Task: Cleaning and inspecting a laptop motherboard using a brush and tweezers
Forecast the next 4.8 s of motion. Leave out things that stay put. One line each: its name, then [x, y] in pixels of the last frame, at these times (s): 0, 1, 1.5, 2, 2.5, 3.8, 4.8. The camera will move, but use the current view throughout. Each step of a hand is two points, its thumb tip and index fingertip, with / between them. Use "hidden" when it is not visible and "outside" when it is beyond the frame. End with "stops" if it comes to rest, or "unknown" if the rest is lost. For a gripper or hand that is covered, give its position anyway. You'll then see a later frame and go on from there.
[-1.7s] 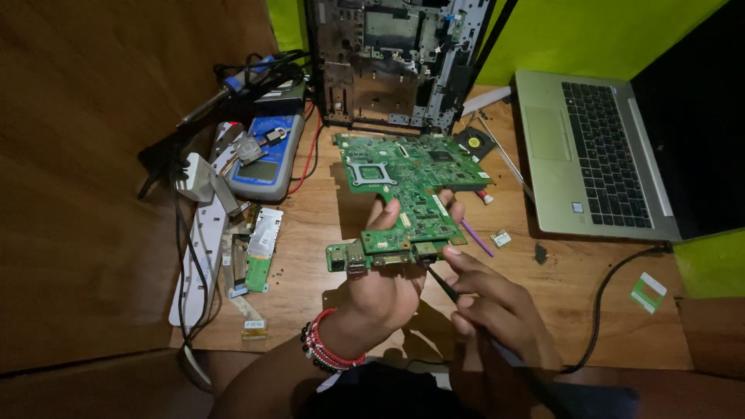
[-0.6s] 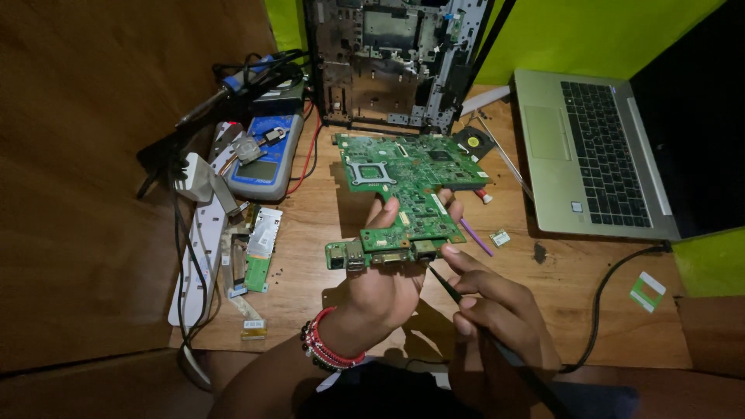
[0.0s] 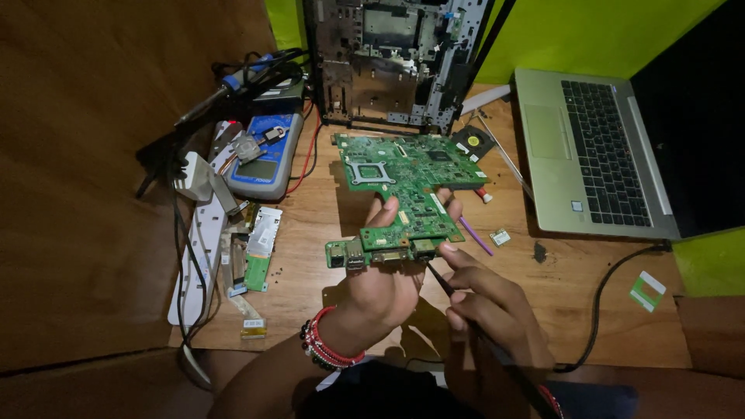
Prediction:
black tweezers: [482, 331] [496, 333] [497, 333] [505, 332] [497, 333] [495, 332] [483, 331]
right hand: [456, 305]/[455, 305] [467, 308]/[467, 320] [471, 307]/[470, 322] [484, 309]/[485, 328] [474, 309]/[470, 318] [474, 314]/[463, 307] [463, 307]/[456, 304]

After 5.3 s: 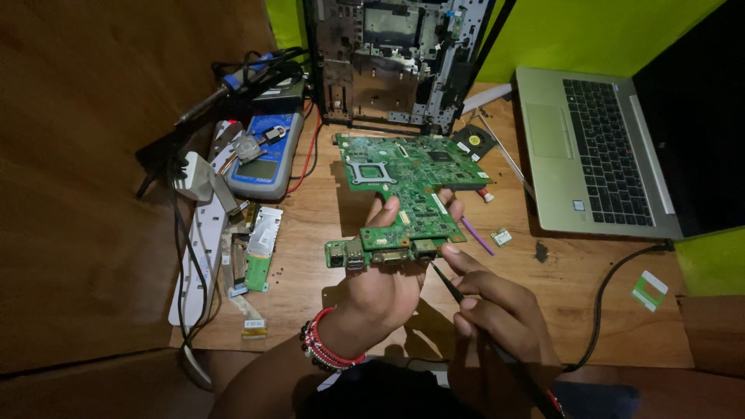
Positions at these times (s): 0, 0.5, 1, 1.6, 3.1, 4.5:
green laptop motherboard: [410, 186] [410, 185] [410, 186] [409, 186] [409, 187] [411, 141]
black tweezers: [487, 333] [483, 331] [485, 332] [482, 330] [490, 336] [548, 335]
left hand: [391, 201]/[424, 182] [393, 202]/[422, 183] [391, 201]/[426, 185] [391, 204]/[419, 181] [391, 206]/[424, 187] [385, 218]/[426, 173]
right hand: [470, 313]/[461, 313] [465, 310]/[458, 308] [468, 309]/[462, 309] [465, 310]/[458, 300] [473, 315]/[460, 310] [542, 316]/[541, 318]

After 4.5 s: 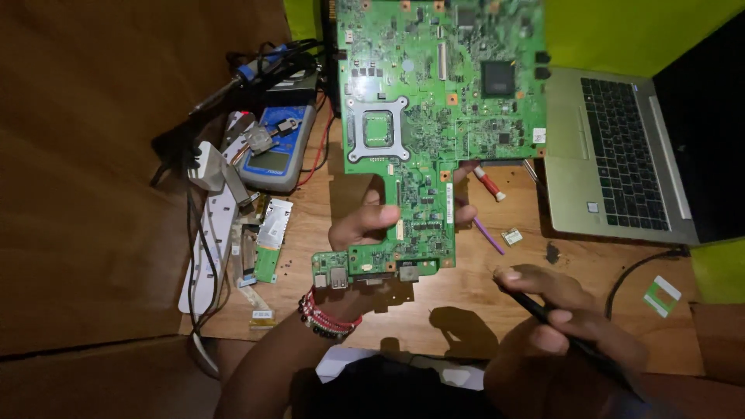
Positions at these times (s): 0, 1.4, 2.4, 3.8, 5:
green laptop motherboard: [428, 134] [437, 177] [418, 175] [415, 181] [420, 185]
black tweezers: [565, 333] [546, 333] [534, 351] [528, 350] [509, 336]
left hand: [400, 211]/[442, 167] [394, 202]/[459, 178] [406, 208]/[418, 164] [398, 206]/[404, 167] [412, 196]/[424, 171]
right hand: [559, 313]/[557, 316] [527, 317]/[535, 316] [604, 366]/[529, 331] [531, 346]/[515, 328] [521, 347]/[505, 325]

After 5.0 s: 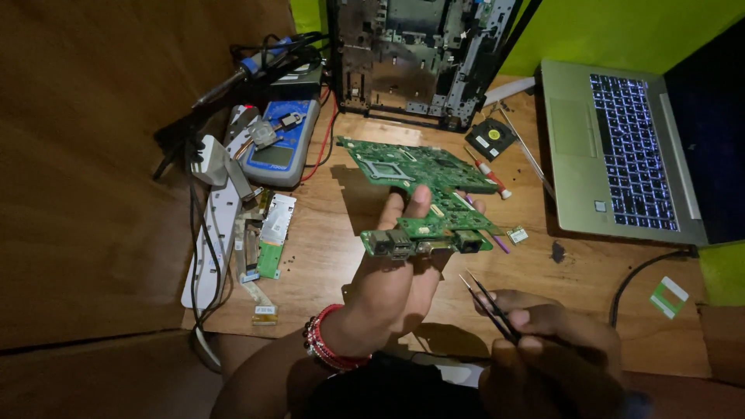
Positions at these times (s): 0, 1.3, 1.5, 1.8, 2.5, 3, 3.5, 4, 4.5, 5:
green laptop motherboard: [426, 184] [464, 152] [460, 145] [471, 143] [470, 146] [468, 146] [473, 151] [453, 146] [421, 145] [481, 146]
black tweezers: [514, 338] [568, 326] [565, 321] [563, 314] [562, 321] [561, 322] [566, 322] [606, 328] [612, 216] [610, 216]
left hand: [419, 195]/[431, 169] [445, 227]/[416, 229] [438, 224]/[402, 239] [433, 233]/[458, 226] [436, 240]/[486, 212] [435, 244]/[482, 208] [438, 248]/[486, 213] [422, 241]/[457, 238] [412, 236]/[397, 250] [454, 257]/[414, 279]
right hand: [527, 349]/[510, 327] [570, 343]/[554, 337] [566, 354]/[559, 339] [555, 326]/[548, 308] [544, 327]/[562, 324] [550, 332]/[561, 319] [549, 318]/[566, 315] [584, 290]/[607, 304] [568, 206]/[580, 193] [600, 230]/[585, 210]

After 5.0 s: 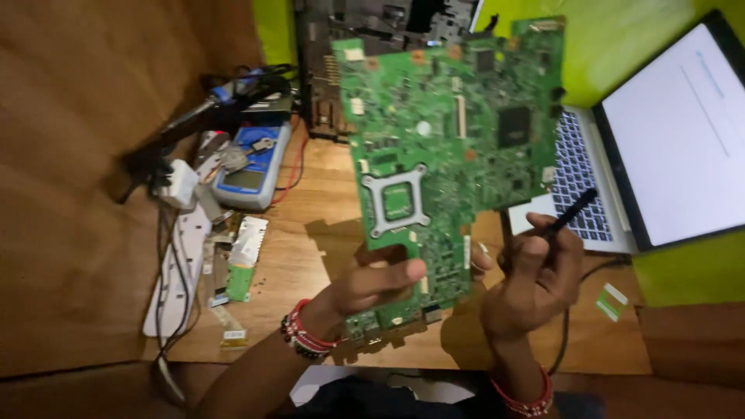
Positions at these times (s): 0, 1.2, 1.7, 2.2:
green laptop motherboard: [442, 169] [464, 186] [482, 196] [508, 230]
black tweezers: [553, 227] [557, 239] [622, 315] [499, 278]
left hand: [423, 270]/[387, 292] [428, 284]/[436, 261] [422, 265]/[399, 289] [436, 278]/[469, 253]
right hand: [546, 239]/[533, 222] [545, 249]/[533, 243] [642, 330]/[616, 291] [495, 279]/[518, 288]

